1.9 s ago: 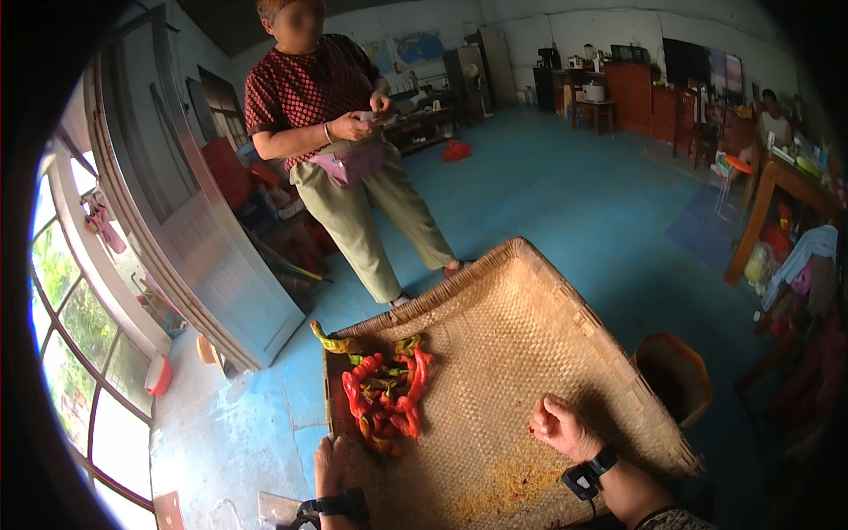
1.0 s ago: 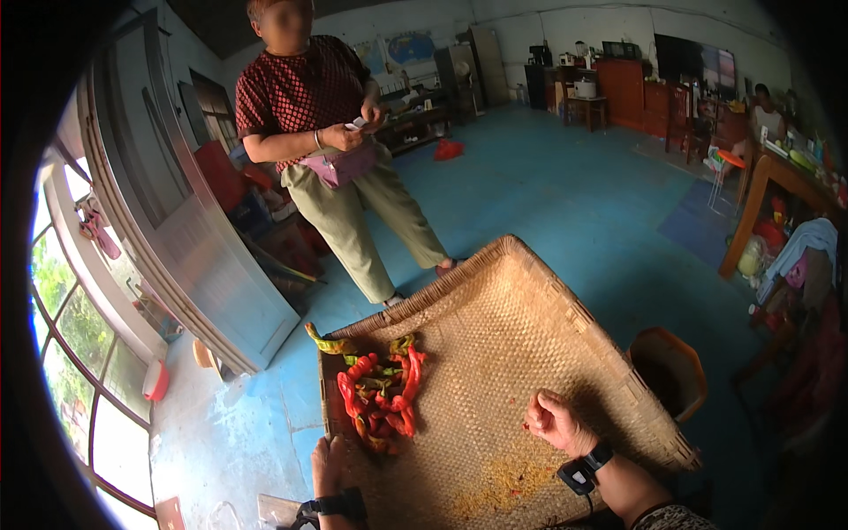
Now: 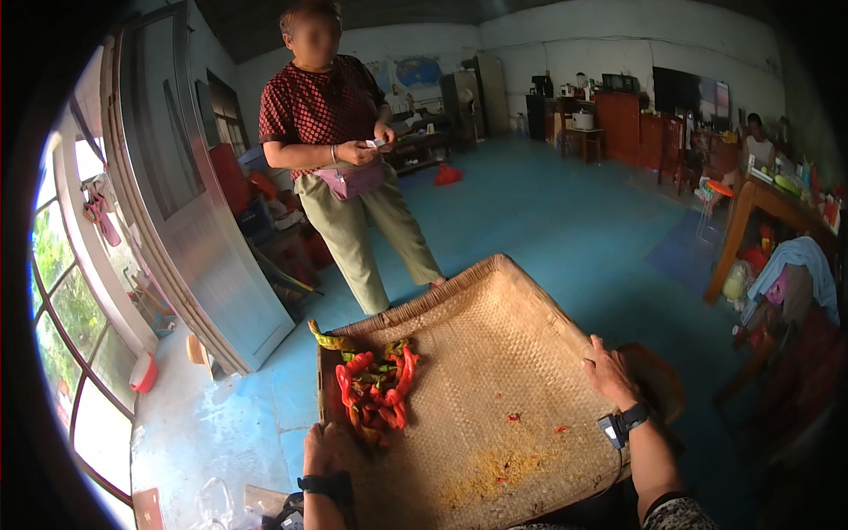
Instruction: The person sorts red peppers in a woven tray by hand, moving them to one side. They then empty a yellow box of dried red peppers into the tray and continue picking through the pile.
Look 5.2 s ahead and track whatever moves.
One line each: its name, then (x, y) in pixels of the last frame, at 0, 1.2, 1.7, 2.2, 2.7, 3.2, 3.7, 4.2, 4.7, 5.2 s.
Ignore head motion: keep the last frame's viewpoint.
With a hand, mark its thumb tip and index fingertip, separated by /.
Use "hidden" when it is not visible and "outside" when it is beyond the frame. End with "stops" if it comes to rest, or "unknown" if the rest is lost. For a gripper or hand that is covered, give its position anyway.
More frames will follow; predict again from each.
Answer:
left hand: (332, 423)/(329, 428) (335, 410)/(326, 410) (331, 409)/(326, 415) stops
right hand: (587, 362)/(596, 335) (594, 375)/(607, 349) (594, 375)/(605, 351) (591, 377)/(604, 352) (596, 371)/(601, 359) (600, 365)/(602, 362) (597, 375)/(606, 351) (593, 377)/(604, 352) (594, 373)/(604, 347) (589, 378)/(600, 354)

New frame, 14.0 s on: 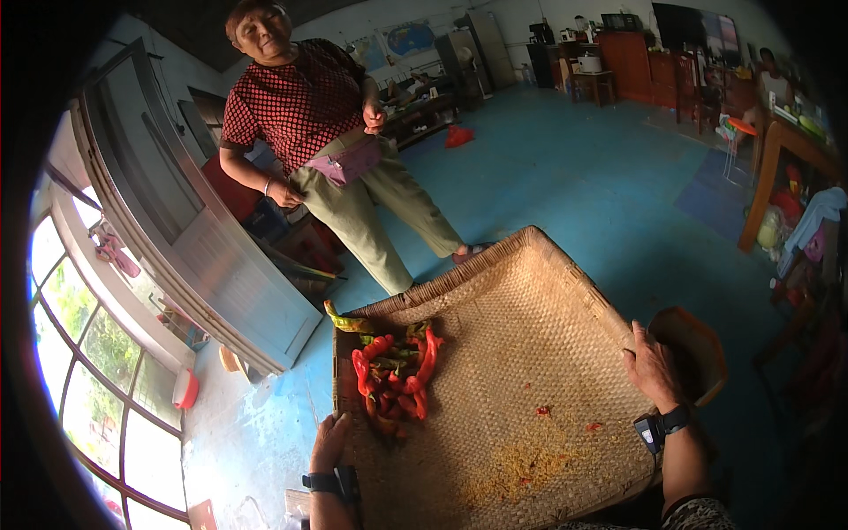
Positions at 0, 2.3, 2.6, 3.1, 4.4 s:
woven bamboo tray: (500, 388) (494, 415) (524, 410) (536, 408) (478, 418)
yellow octagonal box: (690, 352) (690, 352) (690, 352) (690, 352) (581, 278)
left hand: (347, 414)/(349, 420) (338, 404)/(330, 401) (461, 378)/(460, 361) (544, 412)/(548, 388) (521, 365)/(494, 337)
right hand: (635, 341)/(636, 338) (541, 387)/(534, 383) (583, 355)/(571, 354) (728, 317)/(735, 306) (658, 321)/(662, 293)

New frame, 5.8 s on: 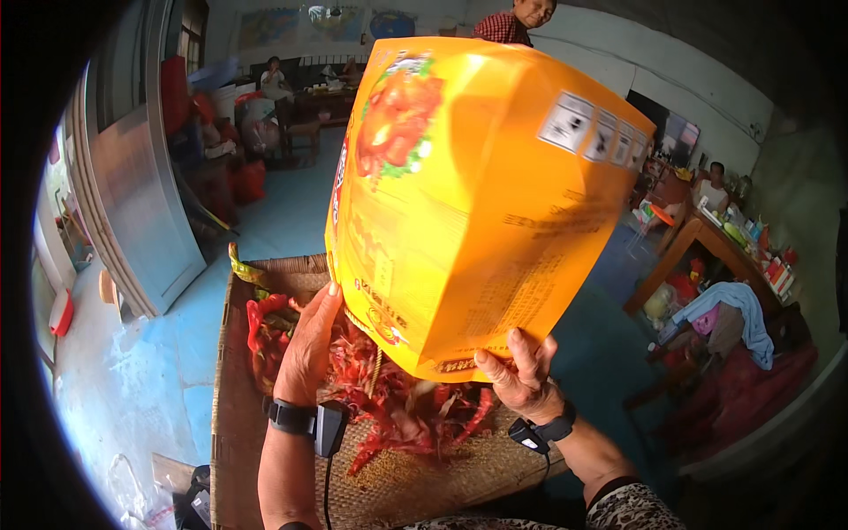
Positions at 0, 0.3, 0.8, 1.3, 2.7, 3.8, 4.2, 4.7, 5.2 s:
yellow octagonal box: (477, 212) (488, 211) (538, 265) (587, 370) (592, 390) (592, 390) (592, 390) (592, 390) (576, 383)
dried red pepper: hidden hidden hidden hidden (447, 352) (484, 358) (605, 325) hidden hidden
left hand: (332, 282)/(359, 277) (358, 275)/(374, 269) (430, 329)/(421, 293) (410, 379)/(414, 365) (358, 404)/(358, 394) (352, 412)/(356, 398) (351, 405)/(355, 392) (342, 403)/(348, 392) (347, 409)/(348, 399)
right hand: (491, 352)/(475, 351) (522, 340)/(512, 324) (597, 329)/(597, 304) (603, 395)/(596, 397) (447, 356)/(444, 355) (473, 353)/(474, 354) (622, 312)/(618, 315) (559, 412)/(562, 404) (541, 403)/(539, 403)

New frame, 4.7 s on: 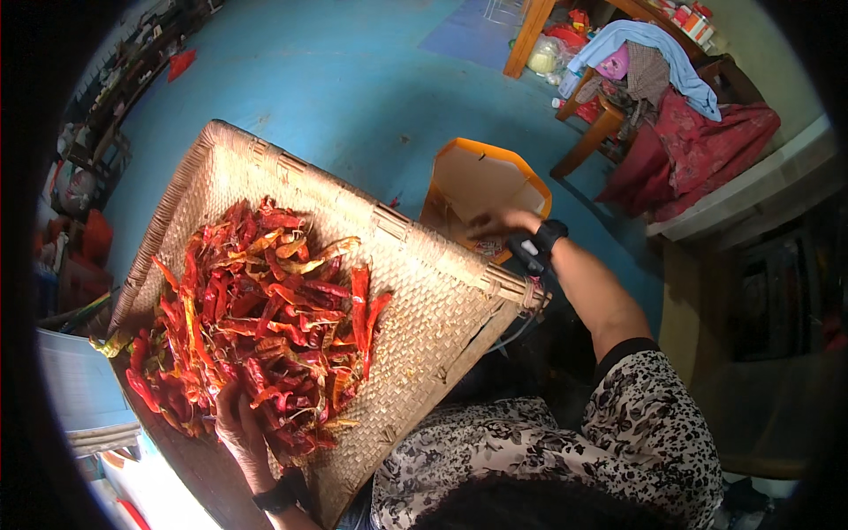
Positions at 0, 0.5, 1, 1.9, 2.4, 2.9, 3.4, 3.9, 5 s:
yellow octagonal box: (485, 196) (462, 196) (448, 189) (443, 196) stops
pile of dried red peppers: (265, 325) (265, 325) (265, 325) (265, 325) (265, 325) (265, 325) (265, 325) (248, 324) (246, 321)
small dried red pepper piece: hidden hidden hidden hidden hidden (256, 388) (347, 165) (357, 204) hidden
dried yellow-orange pepper: (299, 266) (299, 266) (299, 266) (299, 266) (299, 266) (299, 266) (299, 266) hidden (273, 289)
left hand: (238, 395)/(233, 379) (245, 396)/(238, 385) (248, 394)/(238, 382) (245, 394)/(237, 381) (237, 397)/(231, 388) (252, 406)/(242, 395) (232, 392)/(225, 380) (288, 283)/(281, 261) (270, 364)/(265, 360)
right hand: (472, 227)/(473, 214) (446, 225)/(445, 225) (435, 222)/(435, 217) (454, 146)/(446, 140) (277, 473)/(228, 460) (262, 367)/(263, 370) (357, 157)/(335, 168) (362, 159)/(348, 159) (308, 252)/(286, 256)

